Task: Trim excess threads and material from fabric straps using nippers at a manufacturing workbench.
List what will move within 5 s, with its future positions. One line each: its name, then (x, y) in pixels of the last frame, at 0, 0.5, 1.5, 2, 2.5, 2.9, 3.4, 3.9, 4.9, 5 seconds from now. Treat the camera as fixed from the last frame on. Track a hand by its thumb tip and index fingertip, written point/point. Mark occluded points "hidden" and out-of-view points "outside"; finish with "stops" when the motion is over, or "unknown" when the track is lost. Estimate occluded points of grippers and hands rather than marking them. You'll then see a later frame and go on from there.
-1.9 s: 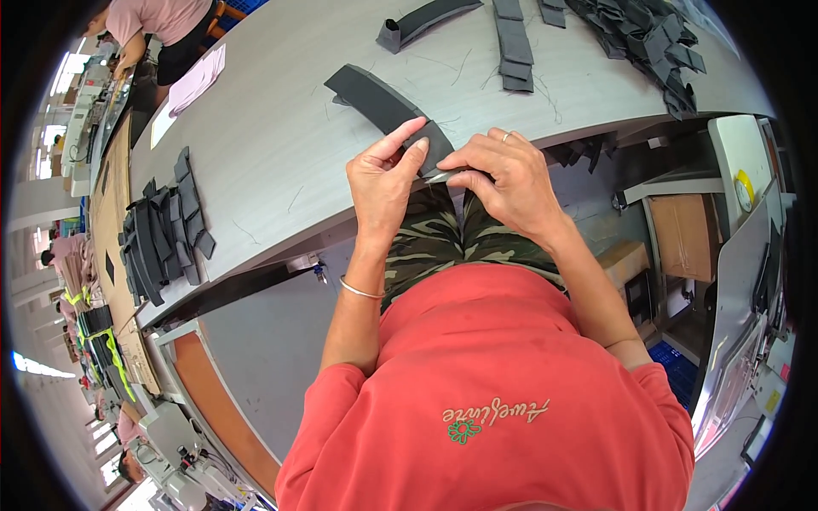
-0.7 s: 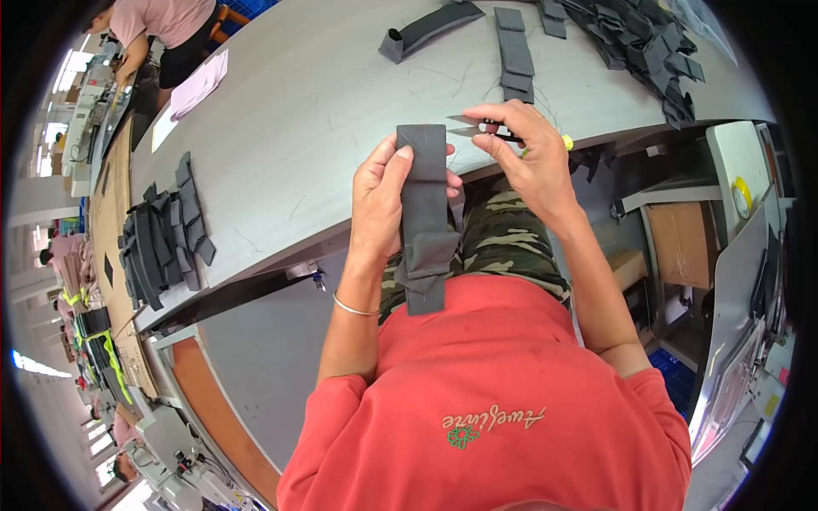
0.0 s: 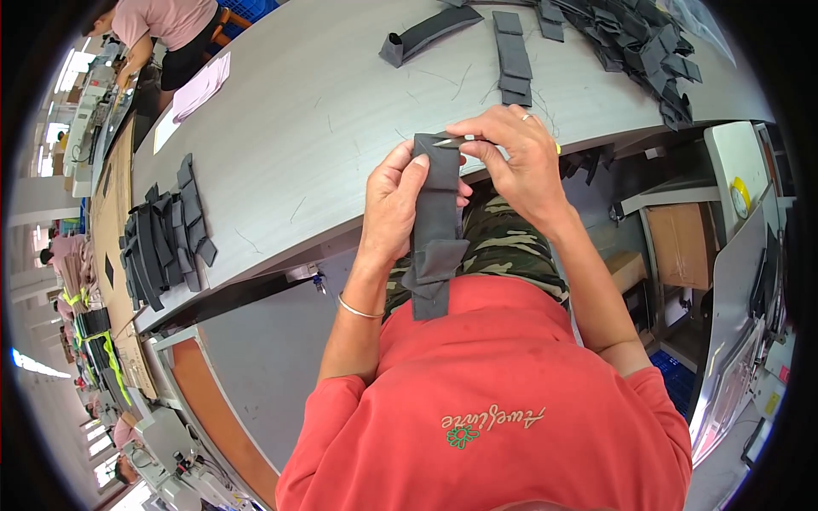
dark gray fabric strap: (436, 224) (441, 226) (436, 229) (440, 235) (442, 240) (443, 244) (440, 244) (436, 241) (436, 255) (438, 257)
thread nippers with yellow ribbon: (465, 141) (456, 141) (478, 135) (454, 194) (452, 203) (440, 206) (470, 180) (495, 217) (482, 205) (477, 202)
left hand: (422, 152)/(444, 146) (432, 156)/(451, 147) (400, 150)/(414, 159) (394, 156)/(402, 159) (399, 160)/(405, 160) (406, 161)/(412, 164) (403, 163)/(411, 169) (400, 158)/(407, 165) (420, 150)/(408, 179) (421, 149)/(409, 178)
right hand: (473, 140)/(462, 129) (457, 144)/(452, 136) (461, 149)/(462, 134) (450, 197)/(455, 188) (447, 205)/(453, 196) (436, 207)/(440, 198) (451, 190)/(453, 166) (471, 231)/(473, 229) (467, 235)/(462, 212) (467, 221)/(460, 201)

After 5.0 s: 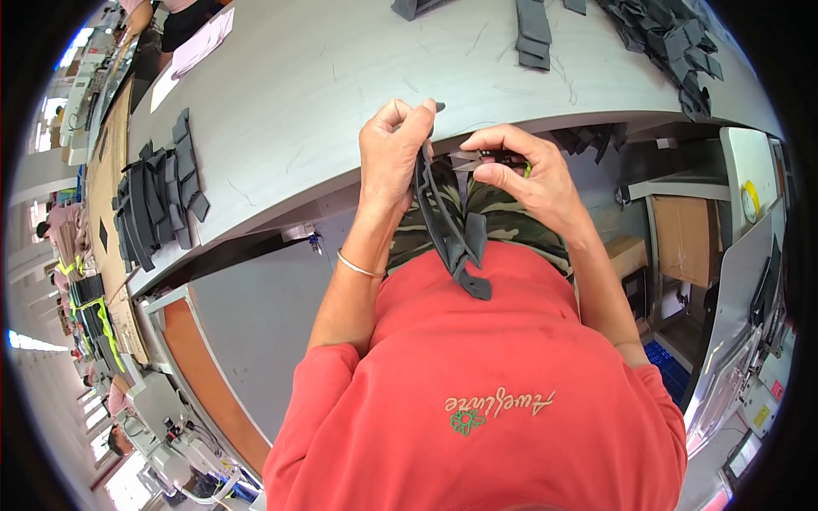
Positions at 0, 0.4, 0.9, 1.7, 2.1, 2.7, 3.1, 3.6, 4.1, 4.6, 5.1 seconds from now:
dark gray fabric strap: (441, 213) (442, 211) (441, 214) (440, 210) (437, 200) (459, 190) (439, 196) (443, 194) (438, 144) (433, 75) (413, 109)
thread nippers with yellow ribbon: (486, 158) (464, 168) (461, 171) (456, 165) (478, 147) (499, 145) (500, 142) (474, 147) (493, 138) (506, 135) (456, 197)
left hand: (429, 100)/(415, 129) (422, 104)/(413, 131) (420, 105)/(413, 135) (416, 103)/(412, 131) (399, 97)/(407, 119) (390, 93)/(408, 110) (370, 90)/(398, 99) (375, 93)/(400, 103) (388, 82)/(400, 95) (389, 119)/(376, 91) (424, 108)/(405, 97)
right hand: (474, 177)/(467, 155) (456, 176)/(453, 161) (449, 179)/(450, 159) (446, 173)/(449, 157) (461, 155)/(465, 134) (467, 145)/(471, 143) (483, 153)/(480, 129) (463, 153)/(467, 139) (456, 147)/(458, 104) (480, 125)/(476, 105) (459, 171)/(451, 173)

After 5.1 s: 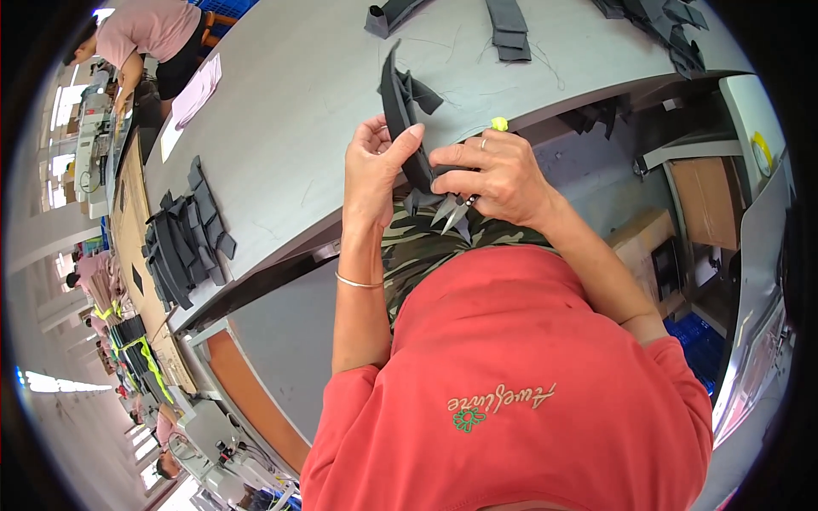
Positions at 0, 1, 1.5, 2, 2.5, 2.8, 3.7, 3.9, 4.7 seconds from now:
dark gray fabric strap: (404, 128) (397, 112) (429, 110) (431, 116) stops
thread nippers with yellow ribbon: (460, 207) (475, 153) (494, 112) (486, 128) (487, 126) (490, 127) stops
left hand: (414, 125)/(397, 115) (408, 121)/(401, 114) (452, 131)/(433, 97) (457, 145)/(438, 107) (459, 148)/(436, 109) (460, 150)/(437, 111) (464, 149)/(436, 126) stops
right hand: (459, 181)/(451, 185) (454, 142)/(442, 124) (483, 115)/(476, 101) (490, 125)/(492, 126) (488, 127)/(490, 125) (490, 128)/(492, 126) stops

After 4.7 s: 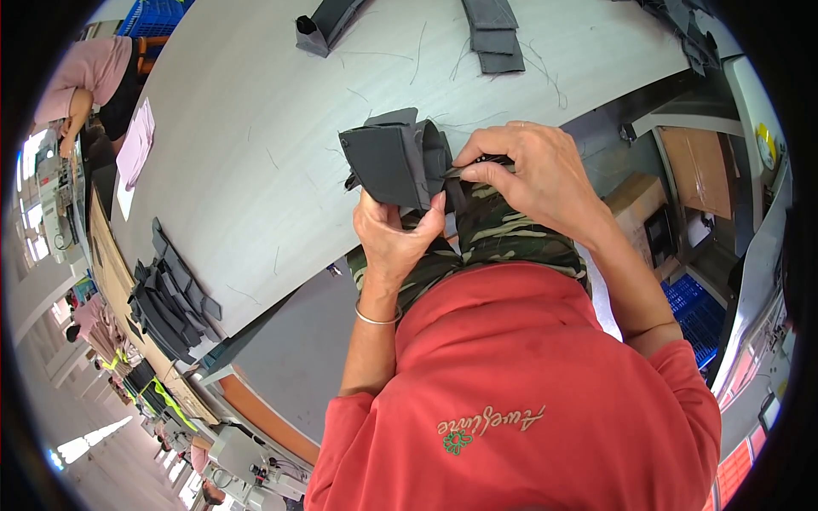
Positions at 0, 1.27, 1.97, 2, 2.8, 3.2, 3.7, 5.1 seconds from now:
dark gray fabric strap: (399, 161) (359, 192) (363, 198) (365, 198) (314, 203) (318, 179) (356, 178) (426, 226)
thread nippers with yellow ribbon: (476, 164) (504, 191) (471, 208) (469, 209) (430, 229) (414, 278) (411, 289) (452, 166)
left hand: (444, 193)/(404, 170) (387, 235)/(333, 166) (410, 241)/(349, 181) (413, 241)/(350, 181) (290, 208)/(289, 179) (289, 183)/(275, 144) (340, 162)/(314, 118) (419, 204)/(405, 151)
right hand: (476, 170)/(476, 159) (487, 210)/(488, 198) (426, 225)/(421, 210) (426, 224)/(421, 210) (444, 235)/(428, 216) (408, 297)/(390, 280) (406, 316)/(387, 293) (463, 167)/(444, 152)

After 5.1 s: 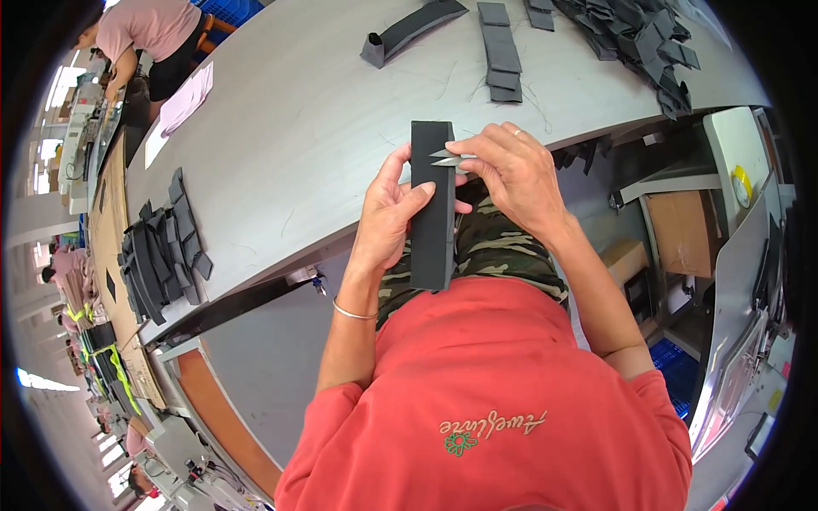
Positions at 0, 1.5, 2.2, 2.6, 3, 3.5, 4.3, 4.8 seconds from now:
dark gray fabric strap: (432, 207) (421, 211) (418, 209) (414, 209) (416, 202) (418, 223) (411, 200) (419, 201)
thread nippers with yellow ribbon: (461, 158) (472, 160) (474, 157) (480, 155) (493, 139) (458, 179) (445, 176) (424, 176)
left hand: (431, 183)/(426, 146) (418, 184)/(416, 149) (416, 181)/(412, 145) (413, 181)/(405, 141) (411, 174)/(399, 131) (398, 181)/(415, 161) (403, 182)/(375, 129) (421, 184)/(388, 140)
right hand: (469, 162)/(458, 145) (478, 167)/(477, 151) (478, 164)/(477, 151) (469, 164)/(467, 146) (483, 162)/(475, 127) (446, 187)/(429, 177) (446, 180)/(439, 166) (431, 174)/(432, 171)

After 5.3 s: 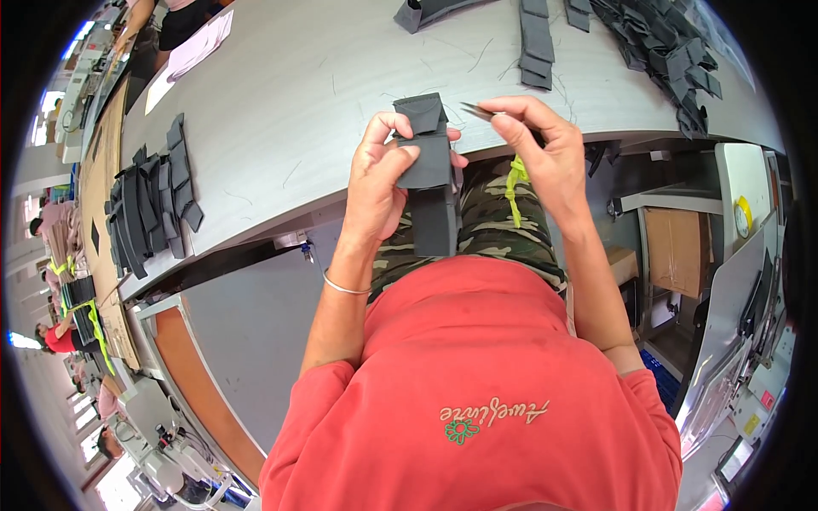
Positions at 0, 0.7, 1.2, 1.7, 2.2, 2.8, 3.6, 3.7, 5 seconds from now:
dark gray fabric strap: (428, 169) (424, 153) (426, 150) (427, 141) (428, 144) (429, 145) (444, 168) (439, 155) (414, 154)
thread nippers with yellow ribbon: (492, 116) (477, 147) (470, 170) (454, 187) (466, 184) (471, 181) (476, 117) (473, 104) (471, 116)
left hand: (415, 148)/(412, 122) (412, 168)/(433, 112) (417, 159)/(432, 110) (423, 145)/(420, 97) (427, 146)/(422, 97) (426, 146)/(422, 99) (430, 174)/(414, 95) (434, 159)/(425, 108) (403, 135)/(413, 153)
right hand: (493, 120)/(481, 110) (483, 145)/(477, 140) (474, 166)/(468, 155) (454, 192)/(454, 181) (465, 187)/(467, 176) (469, 187)/(473, 174) (455, 126)/(455, 108) (444, 111)/(443, 116) (462, 125)/(459, 107)

